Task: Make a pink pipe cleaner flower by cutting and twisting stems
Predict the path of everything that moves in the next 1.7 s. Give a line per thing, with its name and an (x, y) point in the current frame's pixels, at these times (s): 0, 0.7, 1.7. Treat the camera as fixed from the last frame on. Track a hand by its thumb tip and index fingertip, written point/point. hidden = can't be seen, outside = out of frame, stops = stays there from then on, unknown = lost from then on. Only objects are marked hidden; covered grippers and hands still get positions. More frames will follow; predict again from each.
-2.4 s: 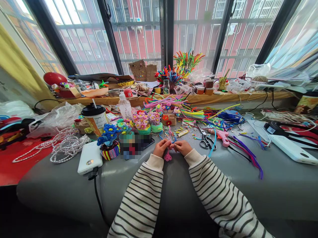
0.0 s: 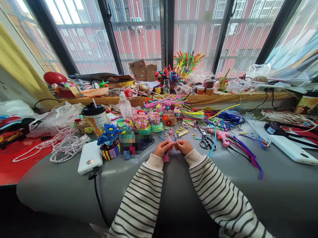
right hand: (173, 142)/(177, 150) (174, 139)/(176, 147) (170, 146)/(172, 154)

